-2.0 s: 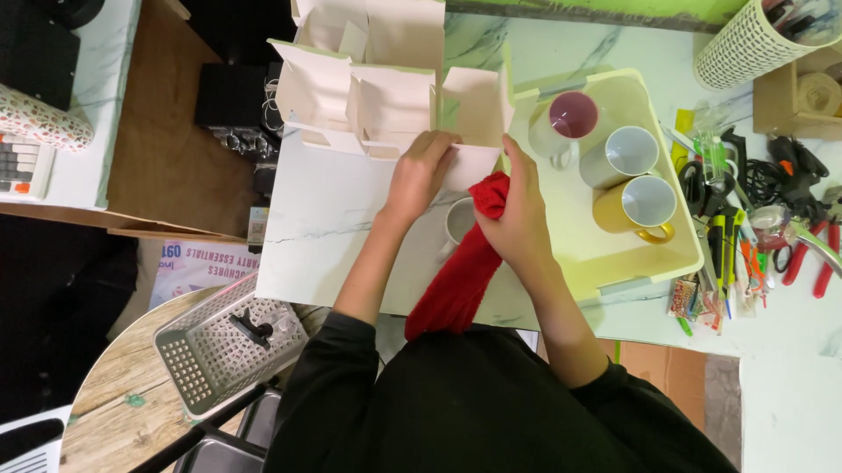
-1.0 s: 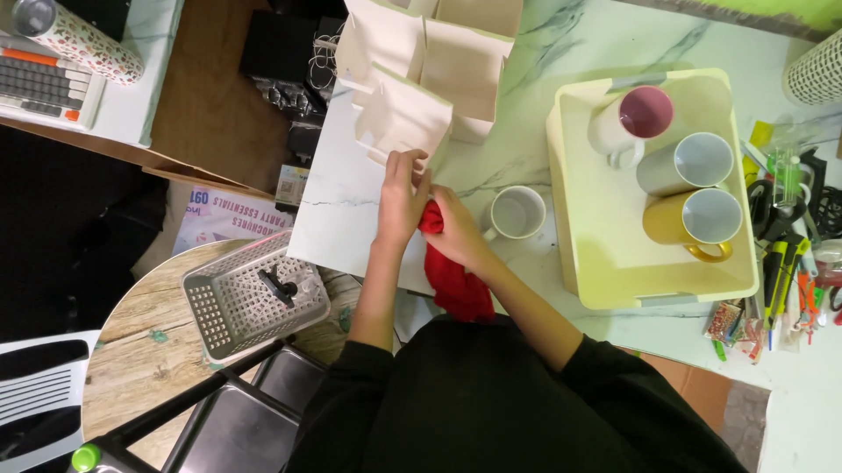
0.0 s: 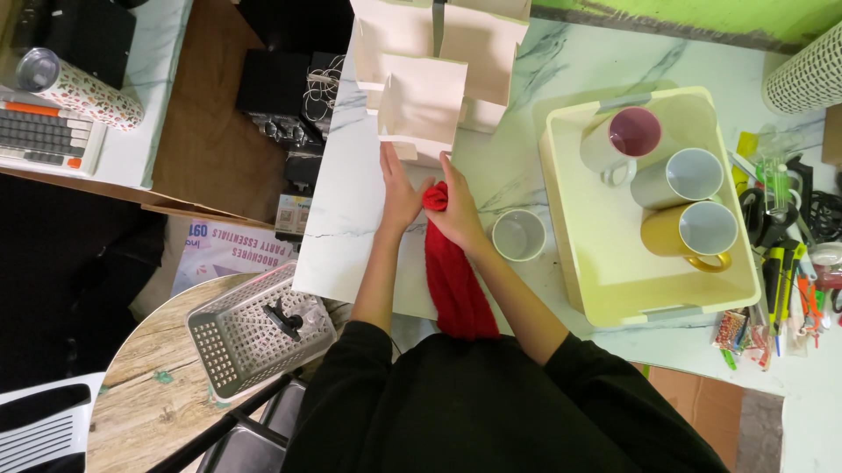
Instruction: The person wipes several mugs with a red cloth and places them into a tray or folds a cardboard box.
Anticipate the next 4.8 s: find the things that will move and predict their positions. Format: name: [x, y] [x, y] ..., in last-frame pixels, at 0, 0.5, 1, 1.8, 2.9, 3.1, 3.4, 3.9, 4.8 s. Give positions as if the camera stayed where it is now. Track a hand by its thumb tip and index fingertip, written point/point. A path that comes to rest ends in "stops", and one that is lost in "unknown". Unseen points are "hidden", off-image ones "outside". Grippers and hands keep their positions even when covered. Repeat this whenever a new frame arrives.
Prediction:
red cloth: [453, 273] [455, 276] [512, 315] [512, 301] [841, 327] outside [745, 313] [748, 263] [806, 330]
white mug with red pattern: [518, 235] [518, 235] [525, 246] [464, 217] [499, 214] stops
gold mug: [689, 231] [689, 231] [689, 231] [689, 231] [705, 234] [686, 226] [705, 232] [797, 320] [761, 290]
left hand: [432, 180]/[385, 140] [427, 213]/[430, 192] [513, 266]/[496, 210] [472, 232]/[429, 192] [707, 267]/[728, 253] [693, 255]/[697, 253] [733, 266]/[725, 259] [800, 343]/[809, 328] [808, 332]/[796, 279]
right hand: [424, 207]/[445, 153] [437, 225]/[460, 193] [519, 288]/[538, 256] [516, 263]/[519, 247] outside outside [787, 304]/[773, 279] [730, 265]/[720, 254] [790, 296]/[793, 256]

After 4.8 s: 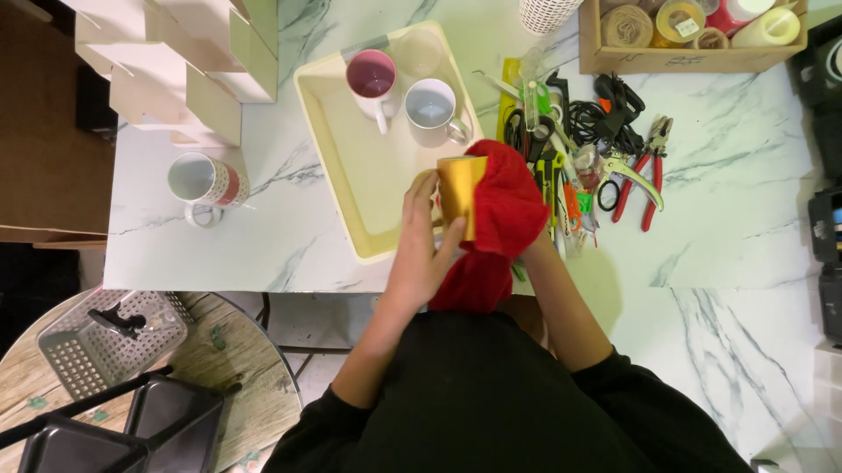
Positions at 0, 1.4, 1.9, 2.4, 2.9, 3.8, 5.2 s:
red cloth: [500, 221] [532, 234] [460, 247] [485, 210] [475, 236] [433, 243] [432, 271]
gold mug: [460, 193] [416, 219] [399, 223] [405, 234] [389, 240] [375, 247] [365, 237]
left hand: [461, 220]/[432, 173] [434, 255]/[390, 188] [429, 269]/[411, 219] [423, 261]/[398, 209] [422, 266]/[381, 220] [422, 271]/[372, 225] [369, 253]/[381, 215]
right hand: [473, 192]/[478, 155] [517, 234]/[497, 211] [448, 293]/[438, 269] [443, 258]/[429, 235] [462, 275]/[452, 251] [471, 248]/[465, 208] [406, 265]/[391, 253]

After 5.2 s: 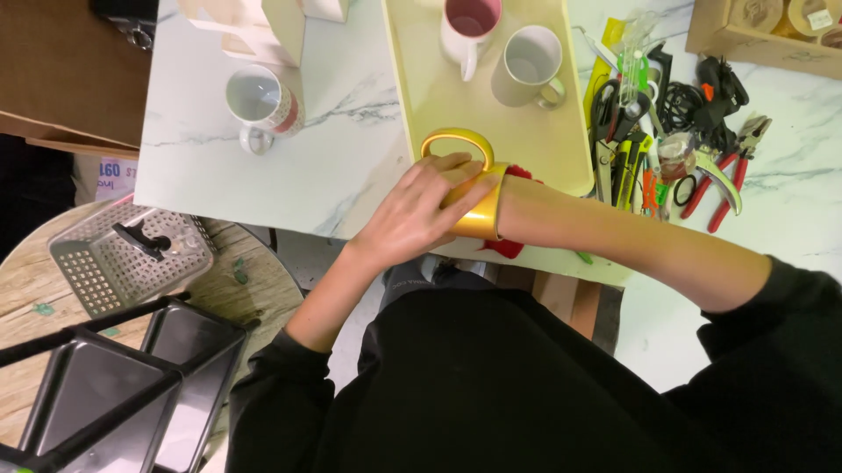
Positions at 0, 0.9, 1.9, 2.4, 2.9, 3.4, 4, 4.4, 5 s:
red cloth: [507, 244] [421, 228] [334, 161] [327, 175] [251, 150] [313, 156] [354, 228] [309, 189] [278, 181]
gold mug: [471, 197] [375, 158] [247, 159] [241, 167] [235, 158] [247, 156] [268, 163] [262, 162] [250, 177]
left hand: [456, 216]/[491, 175] [365, 172]/[407, 170] [278, 181]/[203, 140] [269, 182]/[202, 144] [262, 184]/[225, 146] [258, 181]/[256, 153] [275, 188]/[281, 168] [279, 187]/[243, 133] [273, 191]/[230, 151]
right hand: [478, 234]/[464, 219] [386, 160]/[366, 137] [334, 130]/[318, 118] [338, 157]/[326, 146] [238, 186]/[215, 155] [271, 189]/[263, 187] [301, 203]/[292, 196] [322, 185]/[301, 168] [285, 181]/[281, 156]

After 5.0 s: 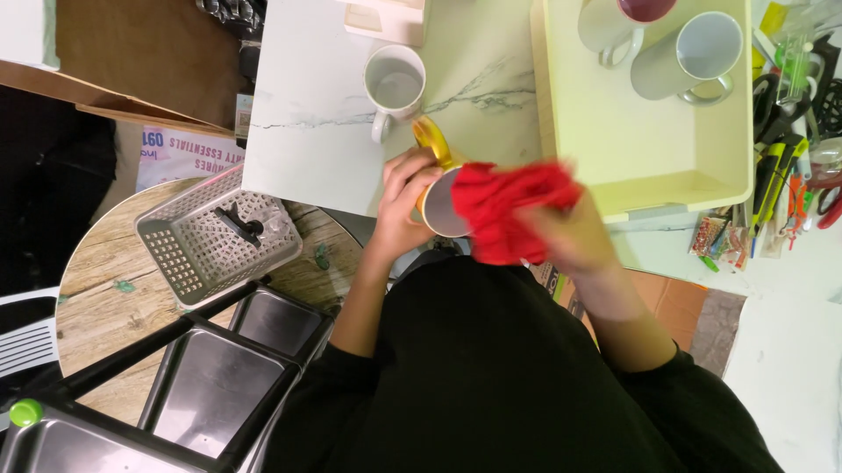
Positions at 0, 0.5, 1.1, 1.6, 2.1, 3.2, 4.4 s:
red cloth: [507, 210] [520, 215] [528, 197] [511, 197] [497, 201] [494, 224] [466, 181]
white mug with red pattern: [395, 81] [395, 81] [395, 81] [395, 81] [395, 81] [395, 81] [381, 68]
gold mug: [445, 197] [456, 192] [459, 185] [418, 180] [444, 181] [404, 163] [386, 150]
left hand: [457, 211]/[440, 171] [454, 218]/[481, 206] [457, 211]/[484, 197] [425, 191]/[402, 156] [441, 208]/[442, 174] [412, 171]/[383, 146] [419, 154]/[351, 138]
right hand: [520, 212]/[509, 183] [467, 233]/[460, 225] [456, 226]/[456, 223] [526, 193]/[539, 166] [467, 234]/[442, 208] [510, 224]/[483, 221] [402, 106]/[413, 62]

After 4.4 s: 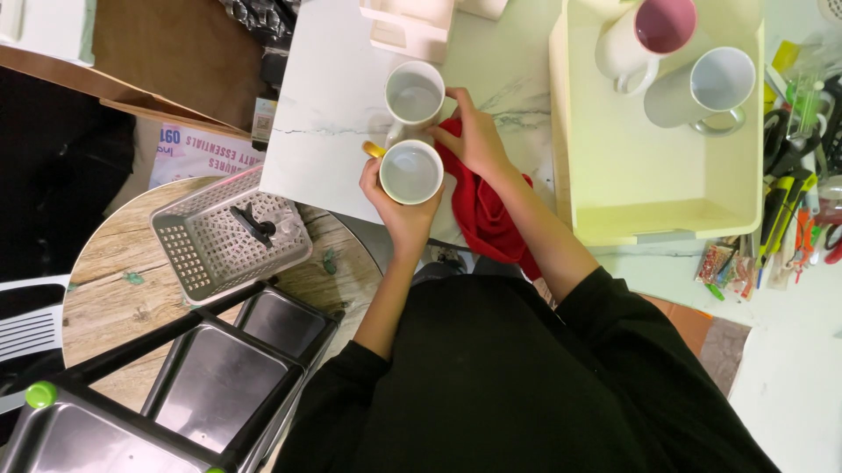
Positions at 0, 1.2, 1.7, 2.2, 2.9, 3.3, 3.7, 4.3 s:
red cloth: [487, 213] [491, 195] [502, 206] [614, 185] [761, 228] [822, 209] [804, 208] [798, 177]
white mug with red pattern: [414, 96] [402, 63] stops
gold mug: [410, 173] [377, 118] stops
silver mug: [704, 88] [704, 88] [704, 88] [704, 88] [704, 88] [729, 106] [744, 132] [749, 203]
left hand: [442, 181]/[379, 161] [426, 164]/[392, 135] [472, 186]/[450, 144] [591, 141]/[603, 126] [682, 151]/[715, 106] [731, 144]/[722, 67] [751, 166]/[733, 95] [767, 213]/[746, 164]
right hand: [430, 131]/[445, 90] [480, 144]/[467, 97] [510, 176]/[495, 133] [716, 183]/[720, 142] outside outside outside [817, 187]/[779, 161]

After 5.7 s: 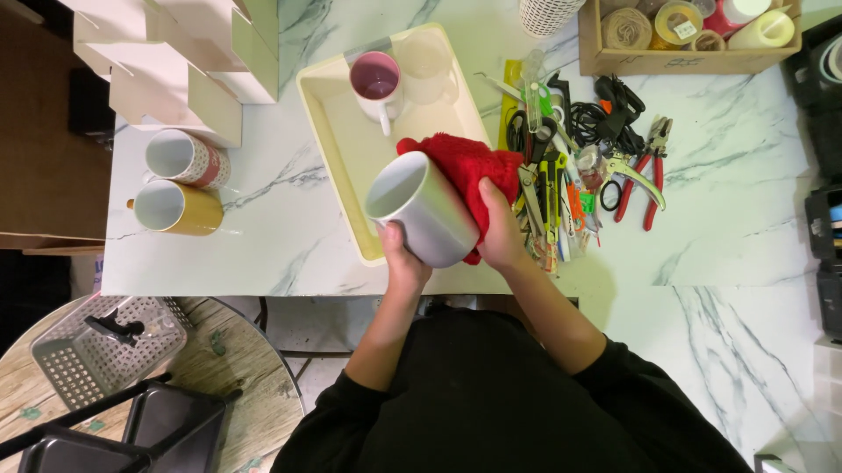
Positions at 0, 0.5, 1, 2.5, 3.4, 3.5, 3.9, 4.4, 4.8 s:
red cloth: [474, 171] [484, 228] [421, 237] [462, 224] [482, 217] [482, 213] [468, 224] [354, 298] [276, 231]
silver mug: [421, 208] [423, 217] [371, 190] [410, 209] [416, 215] [414, 214] [379, 231] [285, 247] [179, 268]
left hand: [391, 229]/[395, 188] [458, 236]/[388, 180] [411, 220]/[390, 195] [437, 233]/[406, 185] [426, 246]/[423, 222] [420, 237]/[419, 217] [393, 245]/[389, 230] [305, 261]/[306, 259] [201, 278]/[200, 259]
right hand: [482, 182]/[453, 167] [486, 209]/[478, 195] [445, 276]/[428, 216] [465, 224]/[448, 220] [434, 263]/[426, 250] [425, 261]/[417, 253] [394, 262]/[386, 255] [326, 277]/[312, 272] [240, 282]/[240, 281]

